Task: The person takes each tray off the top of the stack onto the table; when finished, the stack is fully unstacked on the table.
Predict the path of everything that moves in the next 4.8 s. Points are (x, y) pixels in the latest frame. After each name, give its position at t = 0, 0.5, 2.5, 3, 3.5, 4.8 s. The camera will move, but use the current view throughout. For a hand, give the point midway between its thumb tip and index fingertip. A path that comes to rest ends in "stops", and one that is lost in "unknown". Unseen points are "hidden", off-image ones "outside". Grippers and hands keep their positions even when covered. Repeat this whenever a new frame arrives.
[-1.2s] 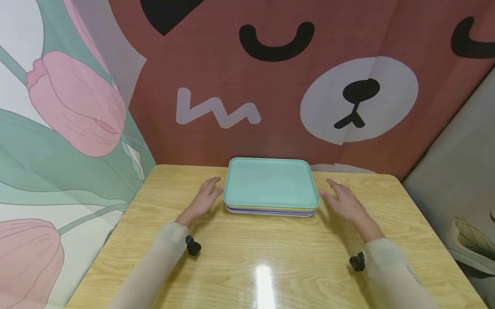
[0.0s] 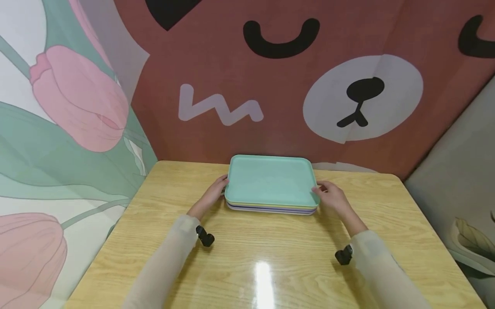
mint green tray: (272, 181) (273, 181) hidden hidden (372, 194) (366, 194)

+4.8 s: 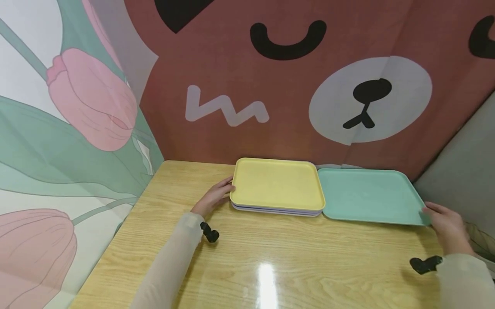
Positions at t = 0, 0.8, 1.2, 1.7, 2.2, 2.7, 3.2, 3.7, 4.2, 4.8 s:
right hand: (432, 204) (411, 196) (362, 189) (331, 188) (323, 187) (322, 190) (323, 189) (324, 182) (324, 183) (329, 184)

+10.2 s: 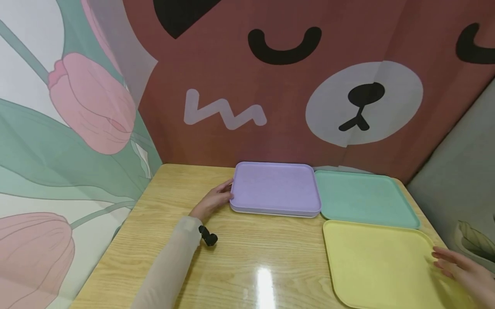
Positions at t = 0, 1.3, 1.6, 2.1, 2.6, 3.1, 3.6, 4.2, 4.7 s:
right hand: (436, 252) (349, 202) (342, 196) (333, 191) (326, 189) (320, 187) (319, 188) (319, 188) (320, 184)

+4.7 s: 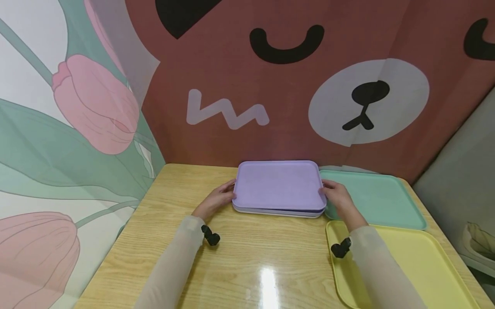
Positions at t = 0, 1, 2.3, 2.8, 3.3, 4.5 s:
purple tray: (278, 185) (281, 185) (292, 222) (292, 236) (289, 251) (279, 256)
right hand: (324, 184) (327, 182) (346, 220) (347, 234) (346, 248) (334, 254)

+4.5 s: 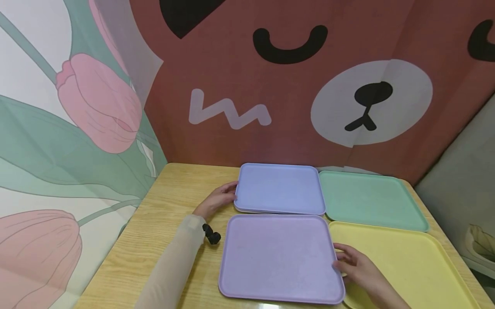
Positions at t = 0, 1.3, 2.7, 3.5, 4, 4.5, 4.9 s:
right hand: (335, 255) (333, 252) (330, 196) (323, 191) (319, 193) stops

